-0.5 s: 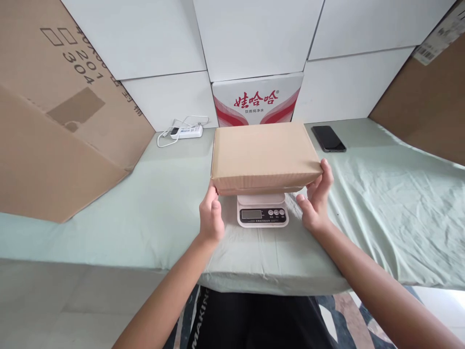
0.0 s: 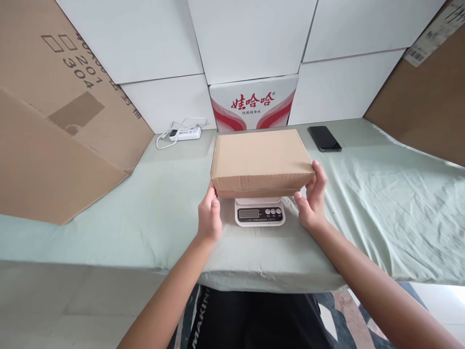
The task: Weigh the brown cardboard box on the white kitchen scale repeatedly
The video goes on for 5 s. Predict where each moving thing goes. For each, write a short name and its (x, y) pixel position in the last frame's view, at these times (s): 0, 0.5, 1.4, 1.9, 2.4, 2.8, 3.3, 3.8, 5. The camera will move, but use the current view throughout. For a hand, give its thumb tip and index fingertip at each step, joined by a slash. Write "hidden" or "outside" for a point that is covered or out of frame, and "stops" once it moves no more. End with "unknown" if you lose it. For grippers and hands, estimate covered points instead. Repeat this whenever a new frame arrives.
small brown cardboard box: (262, 163) (261, 163) (262, 163) (266, 123) (259, 140) (258, 143) (258, 143) (259, 142) (264, 134)
left hand: (215, 197)/(224, 178) (217, 197)/(223, 175) (214, 194)/(221, 172) (205, 150)/(221, 135) (223, 153)/(228, 145) (223, 152)/(229, 146) (204, 147)/(212, 142) (220, 151)/(230, 146) (216, 164)/(222, 144)
right hand: (292, 195)/(311, 162) (293, 192)/(309, 161) (302, 186)/(309, 155) (315, 138)/(317, 106) (284, 150)/(292, 129) (281, 150)/(288, 131) (298, 141)/(304, 132) (280, 150)/(282, 134) (286, 161)/(311, 123)

